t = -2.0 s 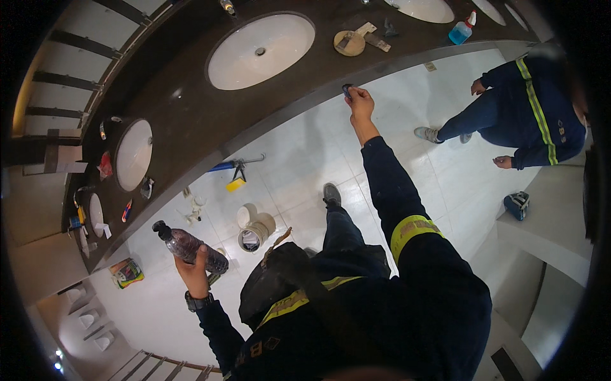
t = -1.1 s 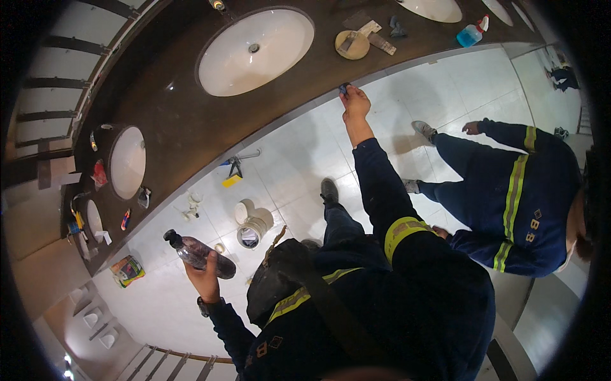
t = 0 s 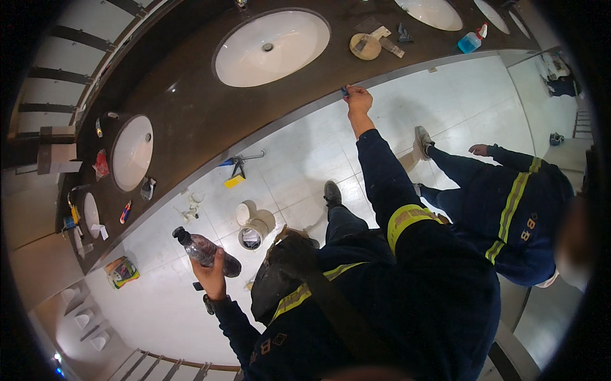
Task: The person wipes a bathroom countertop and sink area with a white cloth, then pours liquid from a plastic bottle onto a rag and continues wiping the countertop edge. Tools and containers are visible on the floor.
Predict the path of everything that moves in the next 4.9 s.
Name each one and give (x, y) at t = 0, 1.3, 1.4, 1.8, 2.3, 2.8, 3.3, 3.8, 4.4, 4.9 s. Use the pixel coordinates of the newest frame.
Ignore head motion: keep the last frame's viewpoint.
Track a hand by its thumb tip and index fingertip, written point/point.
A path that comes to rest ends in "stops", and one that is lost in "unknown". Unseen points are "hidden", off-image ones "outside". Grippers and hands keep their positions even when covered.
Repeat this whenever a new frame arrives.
clear plastic bottle with black cap: (207, 252) (184, 274) (188, 268) (192, 263) (172, 299) (156, 274) (139, 242) (140, 251) (128, 266) (130, 259)
small dark blue rag: (345, 91) (341, 94) (352, 91) (344, 95) (269, 126) (299, 117) (302, 116) (302, 116) (271, 124) (278, 119)
left hand: (219, 251)/(200, 241) (194, 272)/(180, 266) (198, 266)/(184, 259) (203, 264)/(185, 255) (179, 297)/(168, 291) (162, 271)/(149, 264) (147, 241)/(136, 234) (146, 253)/(137, 246) (133, 264)/(124, 257) (136, 258)/(127, 251)
right hand: (346, 85)/(348, 88) (343, 86)/(346, 90) (355, 83)/(358, 86) (345, 87)/(347, 91) (271, 116)/(274, 120) (302, 108)/(305, 112) (303, 109)/(305, 112) (296, 108)/(298, 111) (270, 120)/(272, 124) (280, 114)/(282, 118)

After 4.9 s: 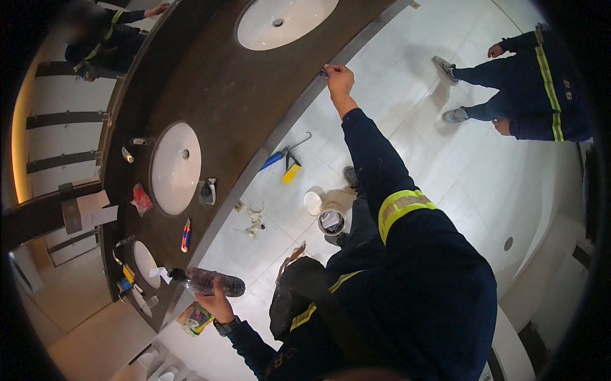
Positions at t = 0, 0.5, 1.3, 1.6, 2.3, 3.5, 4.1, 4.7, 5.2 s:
clear plastic bottle with black cap: (208, 282) (215, 303) (207, 244) (212, 250) (218, 321) (224, 328) (227, 337) (226, 334) (235, 325)
small dark blue rag: (324, 72) (273, 134) (368, 32) (374, 28) (265, 147) (249, 168) (225, 205) (255, 160) (272, 141)
left hand: (216, 278)/(201, 274) (220, 299)/(208, 297) (217, 238)/(200, 235) (222, 245)/(207, 242) (220, 317)/(210, 316) (229, 324)/(220, 323) (230, 333)/(222, 332) (231, 330)/(221, 329) (242, 321)/(229, 319)
right hand: (323, 67)/(326, 71) (273, 125)/(276, 129) (369, 25)/(371, 29) (375, 19)/(375, 23) (265, 139)/(269, 141) (248, 161)/(252, 163) (223, 199)/(228, 201) (253, 154)/(258, 155) (270, 132)/(273, 134)

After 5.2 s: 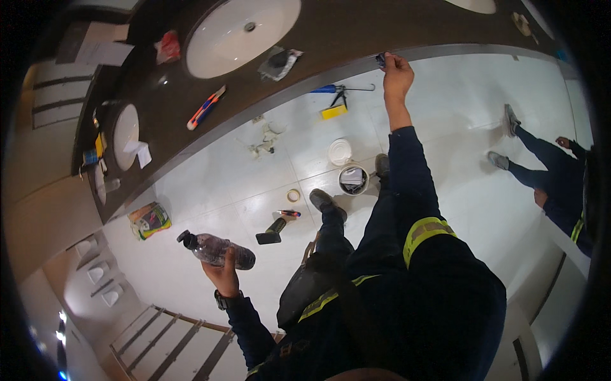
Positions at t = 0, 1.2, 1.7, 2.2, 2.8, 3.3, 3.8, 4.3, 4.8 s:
clear plastic bottle with black cap: (218, 251) (196, 278) (228, 293) (232, 309) (237, 321) (224, 317) (187, 292) (170, 284) (162, 274)
small dark blue rag: (381, 61) (264, 99) (352, 63) (360, 48) (267, 86) (227, 112) (306, 80) (239, 115) (200, 132)
left hand: (230, 249)/(211, 240) (202, 276)/(193, 273) (235, 288)/(221, 285) (239, 305)/(226, 303) (238, 317)/(232, 316) (225, 314)/(217, 313) (189, 288)/(183, 287) (174, 280)/(166, 278) (165, 272)/(159, 269)
right hand: (387, 52)/(385, 56) (266, 89)/(269, 94) (356, 53)/(357, 59) (351, 54)/(355, 43) (266, 78)/(270, 79) (226, 103)/(231, 106) (307, 71)/(312, 75) (239, 108)/(243, 112) (198, 126)/(202, 128)

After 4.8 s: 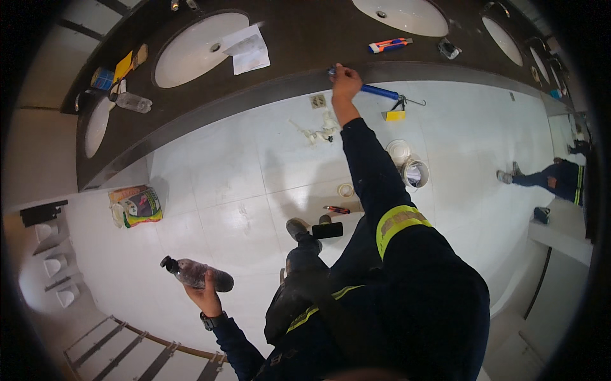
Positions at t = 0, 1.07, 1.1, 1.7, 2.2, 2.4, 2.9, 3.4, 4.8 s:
clear plastic bottle with black cap: (198, 274) (294, 193) (298, 188) (334, 139) (371, 108) (403, 94) (432, 117) (387, 236) (515, 146)
small dark blue rag: (332, 72) (465, 75) (469, 76) (456, 71) (486, 76) (451, 69) (476, 159) (487, 222) (516, 118)
left hand: (207, 272)/(191, 266) (308, 192)/(277, 176) (314, 188)/(283, 172) (349, 143)/(321, 123) (385, 116)/(359, 94) (415, 102)/(389, 78) (445, 128)/(422, 91) (403, 238)/(391, 208) (517, 153)/(513, 133)
right hand: (336, 63)/(338, 69) (467, 71)/(464, 75) (472, 72)/(470, 76) (465, 70)/(461, 74) (489, 72)/(486, 76) (458, 65)/(455, 70) (476, 164)/(478, 159) (491, 228)/(490, 223) (519, 119)/(517, 118)

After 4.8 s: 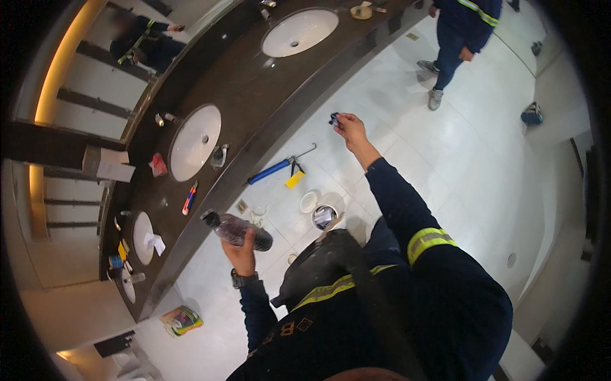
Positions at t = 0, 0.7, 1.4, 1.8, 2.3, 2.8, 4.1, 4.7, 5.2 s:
clear plastic bottle with black cap: (238, 231) (236, 245) (238, 207) (232, 221) (224, 230) (256, 156) (272, 107) (282, 73) (315, 38)
small dark blue rag: (334, 119) (291, 108) (336, 67) (335, 68) (281, 110) (342, 60) (366, 39) (370, 35) (383, 29)
left hand: (252, 229)/(234, 220) (244, 246)/(231, 246) (246, 211)/(232, 209) (240, 222)/(226, 220) (230, 229)/(215, 225) (262, 157)/(245, 157) (282, 108)/(263, 104) (294, 73)/(274, 70) (326, 41)/(305, 33)
right hand: (338, 115)/(339, 114) (293, 103)/(296, 103) (338, 62)/(340, 64) (337, 64)/(340, 64) (286, 106)/(288, 108) (343, 55)/(345, 59) (364, 35)/(366, 41) (372, 30)/(373, 36) (384, 24)/(384, 30)

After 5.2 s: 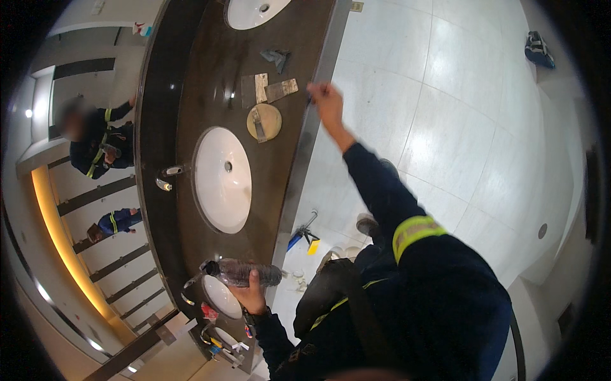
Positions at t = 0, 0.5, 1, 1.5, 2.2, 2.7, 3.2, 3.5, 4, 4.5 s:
clear plastic bottle with black cap: (243, 273) (228, 255) (239, 199) (244, 189) (239, 192) (239, 192) (239, 192) (239, 192) (239, 192) (230, 183)
small dark blue rag: (312, 94) (312, 82) (323, 58) (330, 111) (415, 32) (477, 36) (457, 22) (450, 21) (396, 31) (233, 164)
blue spray bottle with white and red nozzle: hidden outside outside outside outside outside (237, 38) (235, 52) (226, 51) (226, 51)
left hand: (255, 270)/(229, 260) (240, 249)/(219, 242) (250, 196)/(230, 194) (261, 184)/(237, 180) (299, 82)/(274, 70) outside (229, 29)/(218, 37) (224, 45)/(211, 58) (295, 188)/(270, 201) (244, 167)/(224, 172)
right hand: (308, 87)/(314, 92) (313, 71)/(318, 77) (318, 51)/(322, 56) (331, 103)/(333, 107) (423, 31)/(417, 31) (485, 33)/(478, 32) (460, 15)/(454, 16) (451, 13)/(444, 15) (394, 22)/(386, 23) (226, 159)/(220, 159)

